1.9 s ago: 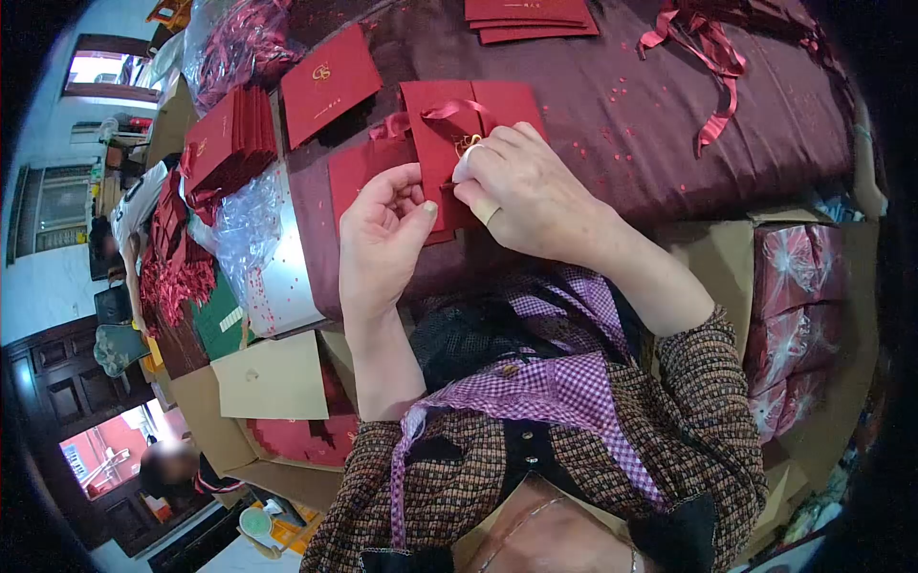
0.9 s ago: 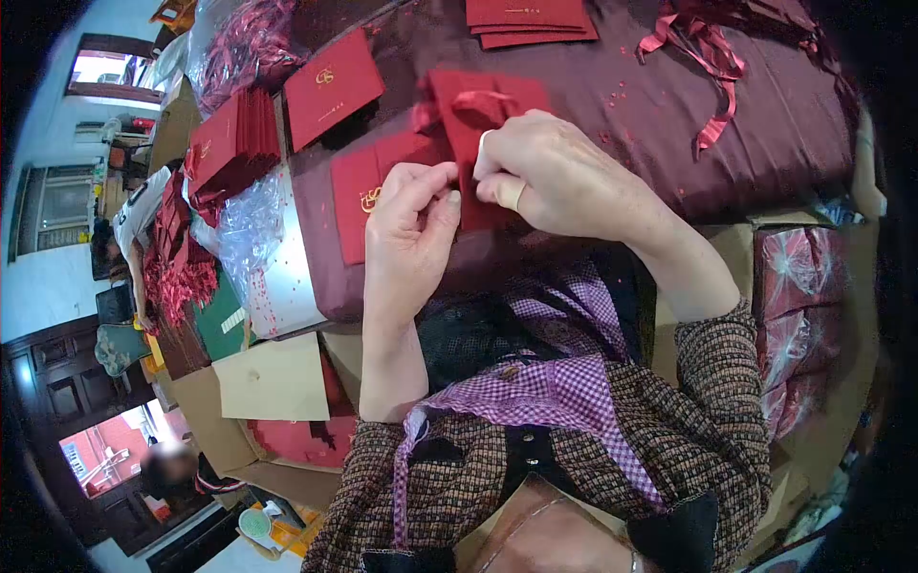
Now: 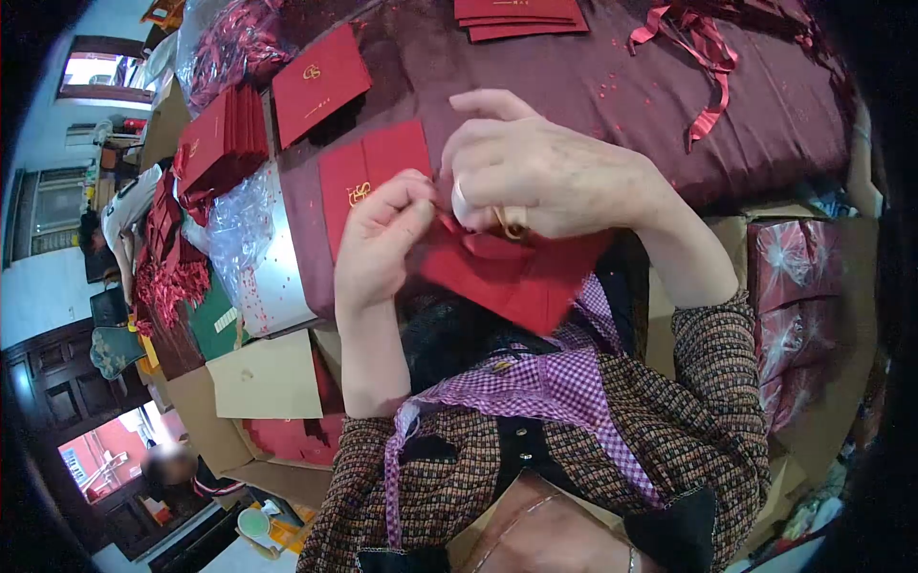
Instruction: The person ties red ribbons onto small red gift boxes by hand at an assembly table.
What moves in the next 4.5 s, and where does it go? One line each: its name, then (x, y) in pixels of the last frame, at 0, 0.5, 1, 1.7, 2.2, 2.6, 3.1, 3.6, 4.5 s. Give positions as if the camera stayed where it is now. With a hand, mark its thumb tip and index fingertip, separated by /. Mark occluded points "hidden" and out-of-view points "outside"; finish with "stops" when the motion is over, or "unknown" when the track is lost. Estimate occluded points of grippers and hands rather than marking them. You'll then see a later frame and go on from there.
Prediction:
red paper gift bag with gold logo: (514, 258) (507, 248) (490, 189) (464, 167) (451, 192) (454, 194) (462, 206) (467, 209) (486, 221)
red satin ribbon: (488, 244) (419, 175) (420, 210) (422, 262) (431, 281) (430, 287) (436, 296) hidden hidden
red satin ribbon: (648, 29) (648, 29) (648, 29) (645, 70) (591, 132) (594, 136) (614, 159) (606, 168) (532, 200)
left hand: (430, 204)/(433, 207) (358, 169)/(365, 156) (400, 185)/(395, 170) (398, 167)/(395, 147) (399, 181)/(383, 151) (405, 186)/(391, 152) (407, 194)/(390, 154) (416, 170)/(414, 148) (417, 168)/(419, 163)
right hand: (487, 222)/(488, 215) (492, 194)/(495, 187) (529, 84)/(510, 63) (518, 99)/(520, 88) (435, 151)/(439, 140) (440, 155)/(445, 147) (438, 155)/(448, 152) (441, 159)/(445, 154) (444, 152)/(422, 142)

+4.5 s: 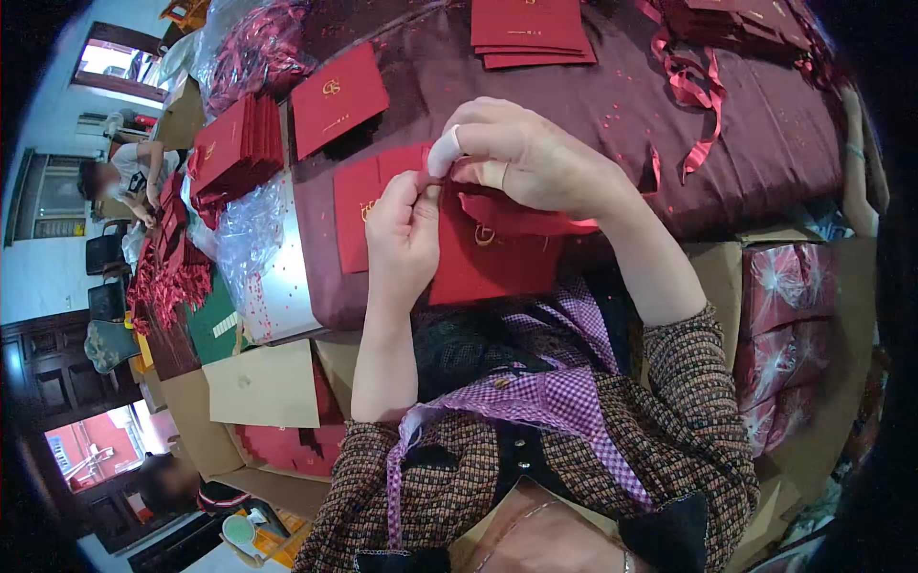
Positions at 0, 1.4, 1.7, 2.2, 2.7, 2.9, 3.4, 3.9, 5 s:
red paper gift bag with gold logo: (495, 241) (475, 196) (478, 184) (480, 173) (484, 169) (484, 167) (499, 162) (491, 175) (522, 278)
red satin ribbon: hidden (423, 281) (424, 270) (446, 265) (454, 265) (454, 265) hidden hidden hidden
red satin ribbon: (538, 222) (519, 149) (514, 144) (451, 154) (457, 150) (459, 147) (467, 147) (475, 156) (515, 275)
left hand: (433, 187)/(434, 183) (410, 198)/(403, 202) (409, 191)/(412, 192) (424, 212)/(430, 183) (432, 215)/(432, 183) (435, 219)/(435, 185) (449, 223)/(449, 204) (451, 233)/(451, 224) (453, 245)/(467, 227)
right hand: (460, 174)/(440, 163) (602, 138)/(589, 129) (630, 189)/(594, 152) (492, 233)/(483, 222) (473, 221)/(481, 213) (468, 216)/(479, 213) (474, 219)/(479, 213) (496, 242)/(500, 221) (505, 233)/(508, 227)

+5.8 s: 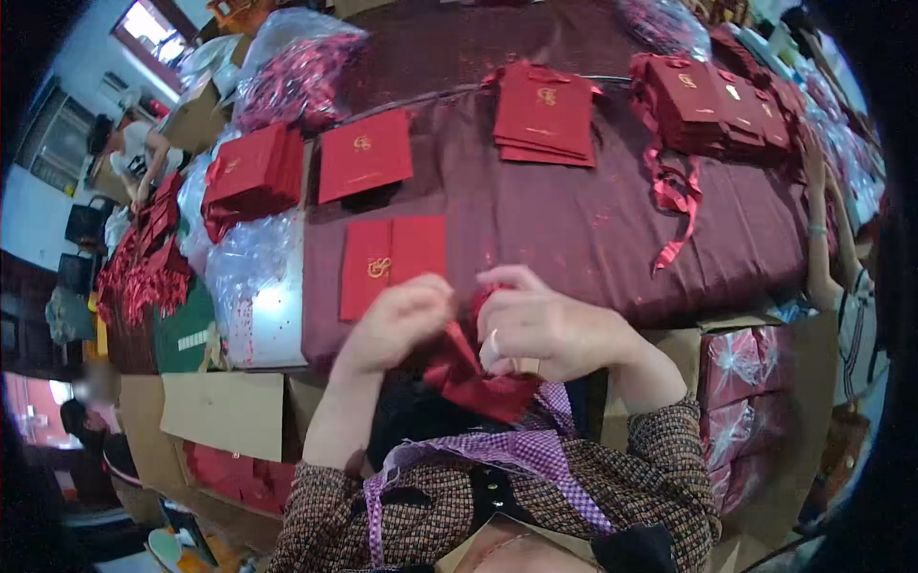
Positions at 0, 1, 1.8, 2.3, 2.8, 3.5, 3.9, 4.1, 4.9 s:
red paper gift bag with gold logo: (491, 365) (479, 239) (613, 16) (555, 89) (553, 110) stops
red paper gift bag with gold logo: (392, 262) (392, 262) (392, 262) (392, 262) (392, 262) (392, 262) (392, 262) (392, 262) (416, 277)
red satin ribbon: (459, 351) (488, 201) (540, 98) (559, 59) (554, 80) stops
red satin ribbon: (686, 229) (686, 229) (686, 229) (686, 229) (686, 229) (686, 229) (663, 238) (671, 206) (579, 226)
left hand: (442, 317)/(446, 319) (402, 217)/(433, 225) (491, 95)/(492, 107) (506, 111)/(504, 113) (534, 107)/(536, 80) (541, 123)/(535, 98) (500, 94)/(493, 72) (383, 134)/(379, 125) (387, 254)/(364, 239)
right hand: (500, 372)/(500, 363) (556, 268)/(525, 243) (648, 39)/(649, 22) (577, 119)/(561, 92) (563, 154)/(549, 133) (698, 229)/(684, 208) (666, 263)/(668, 256) (649, 245)/(650, 238) (476, 259)/(475, 246)

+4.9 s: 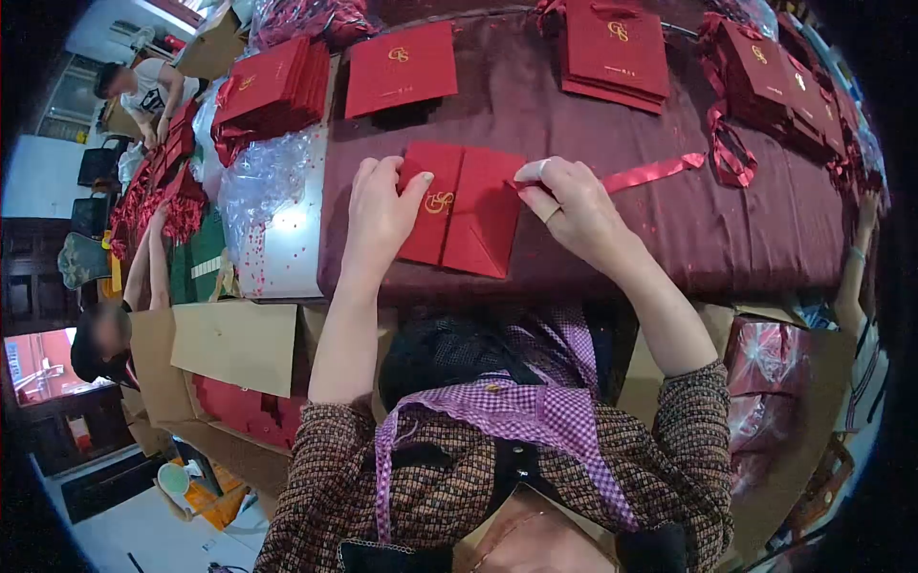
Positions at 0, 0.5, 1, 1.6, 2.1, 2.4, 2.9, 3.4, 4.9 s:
red paper gift bag with gold logo: (459, 208) (482, 217) (492, 219) (501, 234) (510, 240) (528, 250) (536, 249) (546, 264) (516, 211)
red satin ribbon: (638, 175) (632, 160) (627, 185) (631, 187) (634, 189) (645, 194) (660, 188) (561, 220) (606, 176)
left hand: (421, 177)/(395, 160) (442, 186)/(422, 167) (447, 186)/(442, 167) (467, 201)/(464, 177) (474, 200)/(471, 174) (489, 217)/(492, 190) (491, 200)/(496, 184) (494, 203)/(497, 202) (443, 188)/(432, 192)
right hand: (527, 194)/(528, 178) (524, 204)/(526, 183) (504, 207)/(507, 199) (500, 199)/(508, 191) (503, 199)/(516, 193) (517, 202)/(524, 190) (534, 208)/(541, 191) (544, 190)/(542, 194) (681, 200)/(660, 189)

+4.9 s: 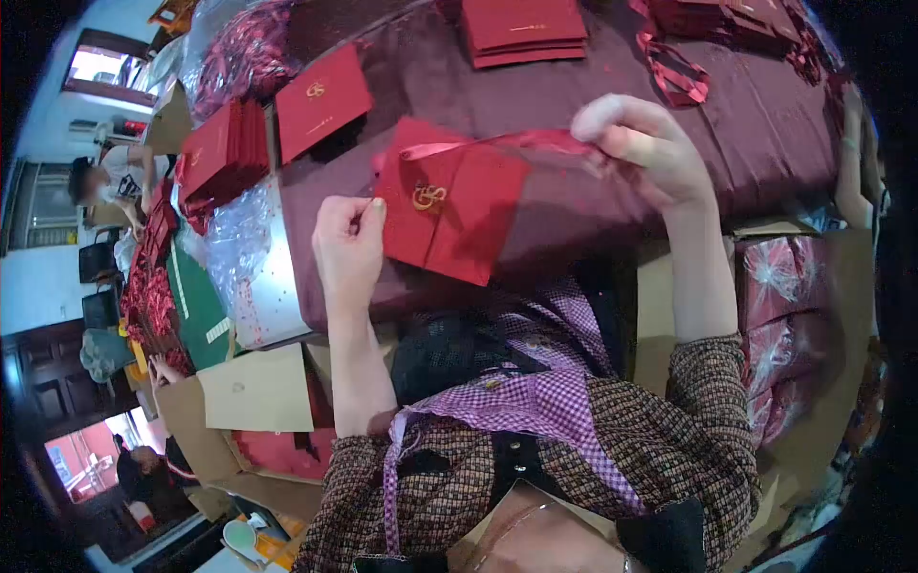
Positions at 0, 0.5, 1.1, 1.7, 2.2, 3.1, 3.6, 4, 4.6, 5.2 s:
red paper gift bag with gold logo: (449, 203) (453, 183) (450, 181) (451, 177) (450, 161) (497, 215) (498, 213) (510, 304) (529, 352) (494, 280)
red satin ribbon: (502, 140) (473, 112) (444, 138) (446, 135) (443, 124) (447, 166) (428, 192) (415, 227) (395, 289) (395, 212)
left hand: (376, 203)/(368, 209) (383, 197)/(388, 185) (391, 207)/(396, 188) (394, 213)/(400, 195) (417, 212)/(419, 196) (414, 248)/(413, 243) (413, 253)/(424, 231) (422, 278)/(448, 244) (347, 234)/(358, 244) (350, 194)/(372, 182)
right hand: (604, 135)/(579, 132) (520, 187)/(523, 168) (443, 214)/(438, 199) (435, 218)/(439, 204) (438, 223)/(442, 209) (480, 259)/(467, 225) (454, 274)/(463, 251) (443, 301)/(438, 259) (466, 369)/(481, 349) (476, 238)/(488, 210)

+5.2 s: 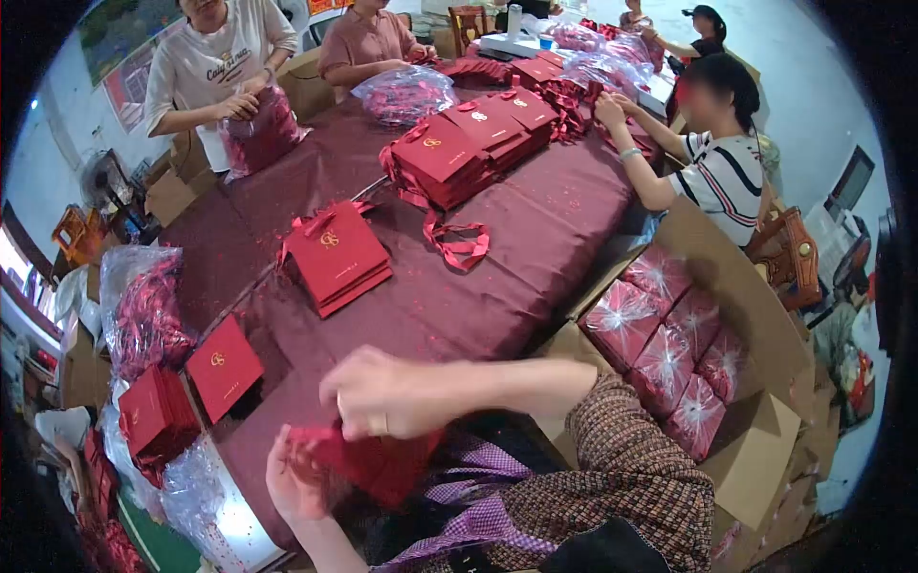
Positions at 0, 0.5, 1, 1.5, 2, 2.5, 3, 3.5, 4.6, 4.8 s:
red paper gift bag with gold logo: (380, 456) (356, 320) (358, 421) (344, 397) (335, 401) (342, 415) (339, 415) (308, 381) stops
red satin ribbon: (308, 441) (301, 430) (294, 420) (287, 409) (321, 470) (323, 478) (321, 473) (255, 353) (260, 365) (264, 366)
red satin ribbon: (459, 244) (459, 244) (459, 244) (459, 244) (417, 237) (418, 287) (413, 299) (377, 325) (352, 324) (354, 325)
left hand: (273, 436)/(284, 424) (262, 424)/(276, 408) (315, 391)/(310, 369) (288, 402)/(284, 390) (284, 412)/(274, 393) (292, 419)/(287, 400) (299, 420)/(292, 403) (278, 381)/(268, 363) (284, 390)/(276, 371) (289, 392)/(280, 374)
right hand: (358, 436)/(357, 418) (350, 250)/(349, 259) (321, 358)/(313, 364) (418, 246)/(421, 235) (425, 261)/(424, 254) (417, 236)/(435, 236) (381, 244)/(383, 242) (285, 354)/(283, 348) (294, 369)/(293, 363) (296, 371)/(296, 364)

